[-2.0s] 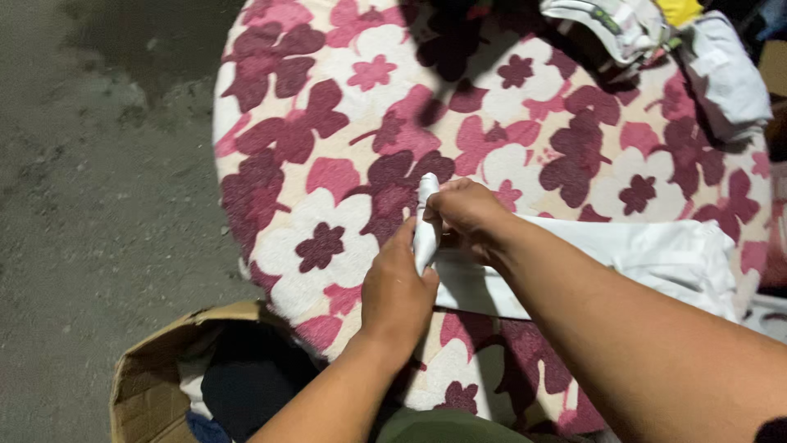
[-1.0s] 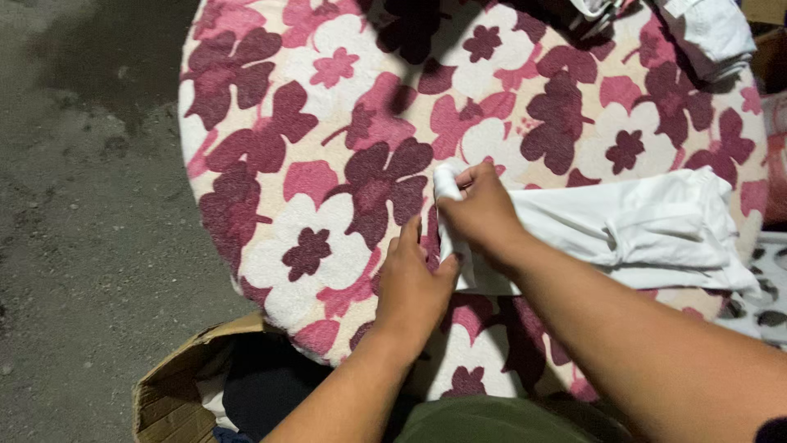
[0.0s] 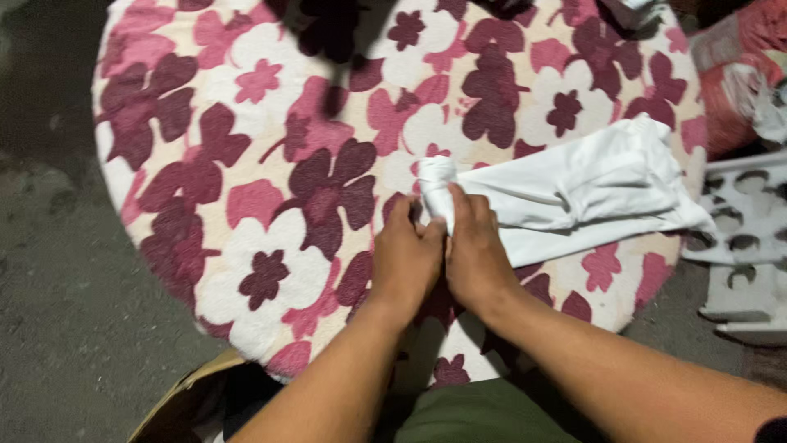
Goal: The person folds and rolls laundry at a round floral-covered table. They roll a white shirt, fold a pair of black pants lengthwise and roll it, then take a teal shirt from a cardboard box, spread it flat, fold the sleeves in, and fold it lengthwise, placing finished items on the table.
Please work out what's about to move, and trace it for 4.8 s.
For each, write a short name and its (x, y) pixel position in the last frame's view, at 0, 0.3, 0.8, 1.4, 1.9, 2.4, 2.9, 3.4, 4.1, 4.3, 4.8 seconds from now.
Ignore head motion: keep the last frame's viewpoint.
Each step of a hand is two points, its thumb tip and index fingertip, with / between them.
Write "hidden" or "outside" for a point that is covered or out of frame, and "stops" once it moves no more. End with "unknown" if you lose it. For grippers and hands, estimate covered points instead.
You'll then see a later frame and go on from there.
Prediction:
white shirt: (553, 201) (558, 184) (566, 168) (571, 171) (576, 153) (597, 160) (606, 150) (633, 138) (597, 150) (608, 145) (596, 127)
left hand: (436, 223)/(417, 203) (448, 192)/(415, 173) (467, 192)/(458, 145) (454, 207)/(442, 186) (487, 214)/(468, 162) (518, 208)/(491, 161) (534, 217)/(490, 173) (569, 211)/(530, 147) (558, 226)/(515, 172) (598, 207)/(544, 160) (558, 198)/(556, 171)
right hand: (452, 240)/(453, 183) (461, 237)/(472, 206) (504, 210)/(513, 177) (482, 218)/(491, 163) (501, 194)/(519, 177) (508, 182)/(508, 172) (505, 169)/(509, 186) (545, 152)/(549, 136) (508, 169)/(523, 162) (531, 162)/(531, 168) (543, 153)/(542, 146)

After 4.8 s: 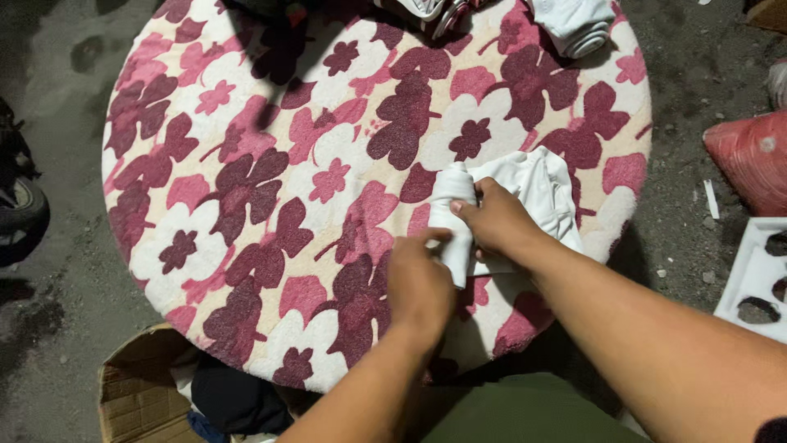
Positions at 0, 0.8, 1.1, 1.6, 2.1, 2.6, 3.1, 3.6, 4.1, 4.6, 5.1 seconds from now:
white shirt: (504, 194) (509, 205) (513, 210) (493, 206) (471, 203) (494, 215) (500, 195) (472, 211) (467, 160) (543, 106) (474, 67)
left hand: (432, 252)/(441, 227) (466, 285)/(430, 221) (466, 294)/(429, 230) (459, 252)/(446, 207) (481, 246)/(431, 205) (513, 255)/(456, 213) (520, 269)/(510, 231) (449, 175)/(441, 163) (419, 116)/(401, 91) (531, 50)/outside (464, 28)/(424, 18)
right hand: (455, 206)/(471, 199) (434, 225)/(488, 195) (432, 236)/(475, 186) (470, 221)/(499, 188) (476, 210)/(487, 187) (487, 200)/(504, 197) (480, 213)/(540, 193) (471, 172)/(452, 180) (467, 108)/(442, 145) (561, 3)/(485, 37) (485, 60)/(494, 43)

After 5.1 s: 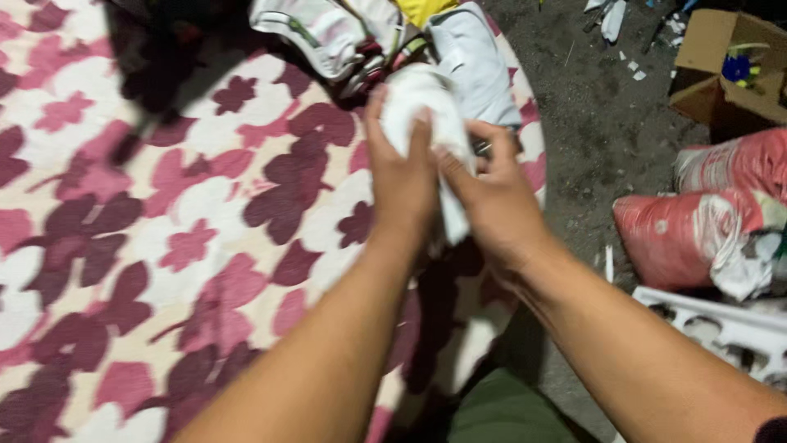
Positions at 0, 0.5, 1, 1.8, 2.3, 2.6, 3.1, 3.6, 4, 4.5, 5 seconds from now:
white shirt: (430, 141) (427, 124) (424, 128) (433, 142) stops
black pants: (62, 429) (62, 429) (62, 429) (62, 429) (62, 429) (62, 429) (62, 429) (62, 429) (62, 429) (62, 429) (54, 404)
left hand: (425, 109)/(385, 79) (428, 134)/(392, 103) (427, 157)/(407, 136) (349, 279)/(349, 266) (243, 365)/(239, 336) (219, 413)/(209, 386) (139, 405)/(143, 377) outside outside outside outside
right hand: (440, 150)/(455, 127) (458, 163)/(462, 104) (451, 185)/(437, 126) (429, 259)/(422, 210) (318, 418)/(315, 370) outside/(286, 405) (155, 429)/(165, 401) outside outside outside (75, 408)/(75, 425)

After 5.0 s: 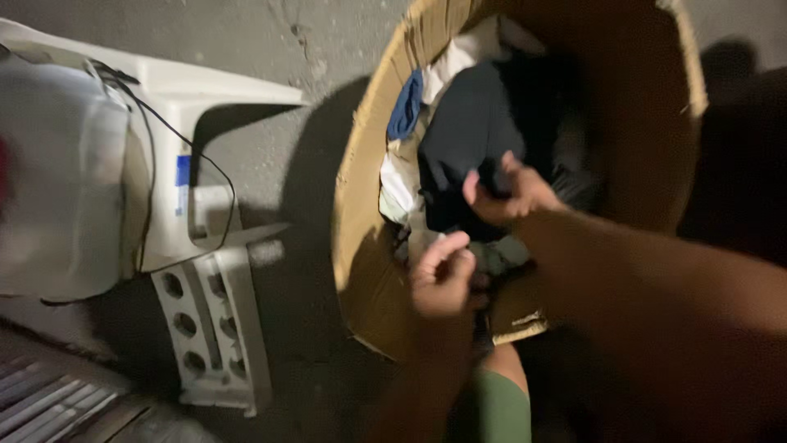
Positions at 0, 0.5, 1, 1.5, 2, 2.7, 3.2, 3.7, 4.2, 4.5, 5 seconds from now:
black pants: (492, 141) (520, 213) outside hidden outside outside outside outside outside outside outside
left hand: (465, 248)/(464, 234) (481, 283)/(475, 270) outside unknown
right hand: (507, 174)/(486, 182) (489, 281)/(494, 309) unknown

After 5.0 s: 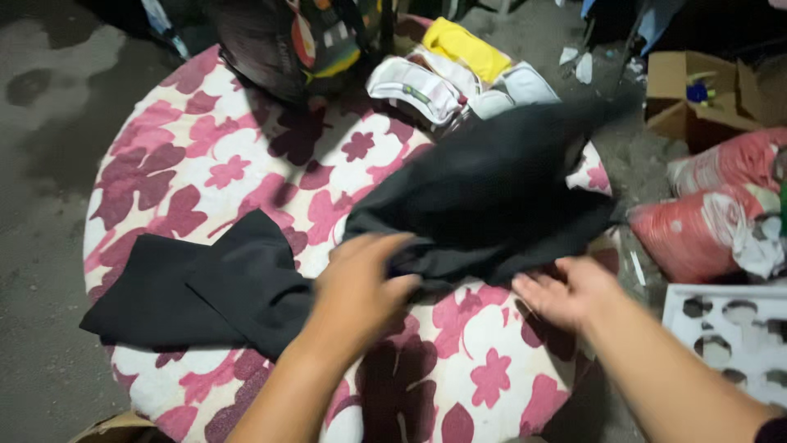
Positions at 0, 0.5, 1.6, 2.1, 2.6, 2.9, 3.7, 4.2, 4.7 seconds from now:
black pants: (400, 221) (380, 247) (365, 256) (406, 229) (397, 253) (395, 257) (411, 238) (364, 259) (264, 231)
left hand: (416, 278)/(409, 229) (256, 249)/(259, 249) (516, 256)/(520, 210) (447, 231)/(436, 217) (480, 205)/(446, 170) (481, 280)/(465, 242) (448, 283)/(429, 252) (191, 329)/(193, 338) (25, 238)/(49, 214)
right hand: (556, 253)/(530, 254) (562, 216)/(558, 214) (576, 250)/(586, 240) (578, 232)/(560, 233) (556, 240)/(554, 217) (529, 220)/(539, 187) (583, 172)/(589, 170) (489, 284)/(511, 319) (498, 210)/(483, 201)

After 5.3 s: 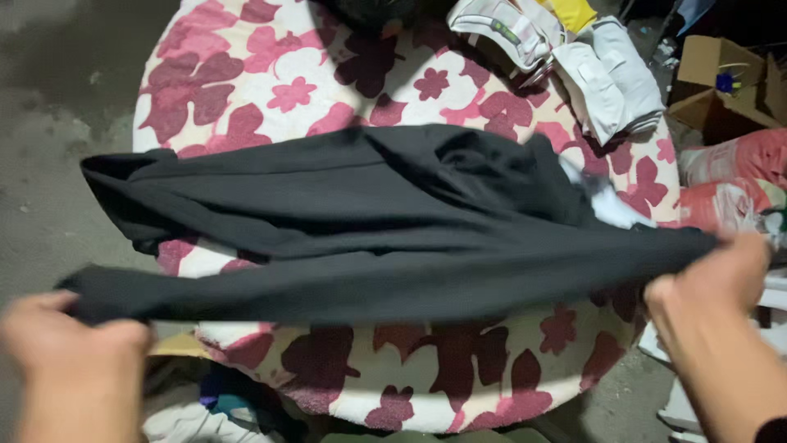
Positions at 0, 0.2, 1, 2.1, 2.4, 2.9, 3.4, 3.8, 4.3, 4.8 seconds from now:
black pants: (387, 228) (394, 168) (428, 165) (423, 185) (387, 258) (431, 223) (424, 215) (428, 256) (459, 195) (465, 179)
left hand: (135, 182)/(143, 173) (64, 60)/(66, 54) (179, 228)/(150, 215) (307, 210)/(290, 193) (218, 311)/(179, 309) (602, 217)/(578, 168) (550, 238)/(606, 193) (441, 223)/(433, 186) (429, 43)/(417, 34) (389, 35)/outside
right hand: (731, 226)/(715, 224) (736, 37)/(694, 38) (635, 198)/(629, 202) (595, 186)/(608, 171) (589, 257)/(588, 228) (649, 216)/(628, 191) (654, 273)/(643, 241) (612, 216)/(600, 205) (659, 122)/(670, 90) (648, 157)/(630, 131)

